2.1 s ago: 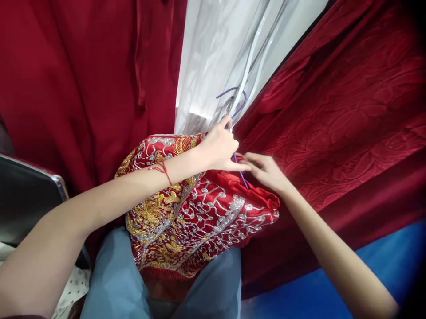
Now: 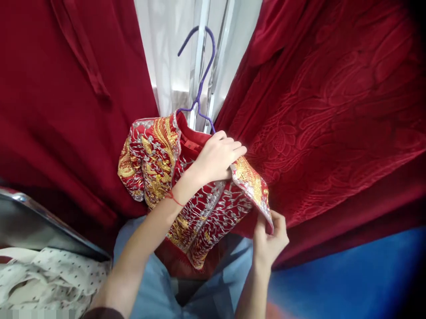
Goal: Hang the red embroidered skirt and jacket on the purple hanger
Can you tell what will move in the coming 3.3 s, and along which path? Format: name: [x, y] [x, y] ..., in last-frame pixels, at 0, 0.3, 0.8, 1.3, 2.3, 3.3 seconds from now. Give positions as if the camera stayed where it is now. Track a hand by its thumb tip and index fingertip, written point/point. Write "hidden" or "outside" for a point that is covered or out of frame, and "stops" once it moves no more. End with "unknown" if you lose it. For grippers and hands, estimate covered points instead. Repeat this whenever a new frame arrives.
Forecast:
red embroidered jacket: [190, 173] [189, 175] [188, 178] [182, 179] [195, 180] [207, 164]
red embroidered skirt: [205, 217] [206, 213] [203, 220] [190, 223] [175, 247] [185, 232]
purple hanger: [198, 99] [196, 101] [203, 103] [203, 102] [211, 105] [211, 105]
left hand: [233, 162]/[240, 160] [238, 168]/[241, 163] [235, 155]/[241, 152] [235, 151]/[241, 150] [141, 140]/[121, 162] [163, 228]/[169, 233]
right hand: [259, 215]/[262, 215] [245, 215]/[246, 221] [217, 208]/[213, 220] [211, 205]/[208, 223] [193, 183]/[191, 198] [196, 245]/[199, 250]

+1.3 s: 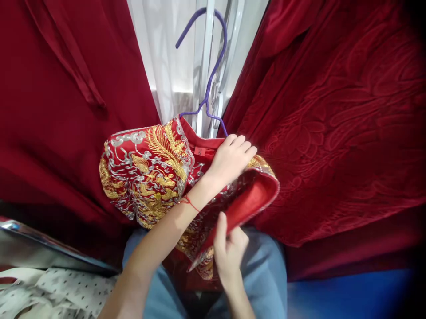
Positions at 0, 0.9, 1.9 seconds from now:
red embroidered jacket: [186, 182] [201, 184] [212, 166]
red embroidered skirt: [200, 235] [186, 281] [193, 238]
purple hanger: [206, 99] [215, 101] [215, 101]
left hand: [245, 152]/[251, 150] [139, 149]/[118, 176] [170, 236]/[176, 241]
right hand: [222, 214]/[220, 234] [202, 198]/[200, 213] [206, 253]/[209, 258]

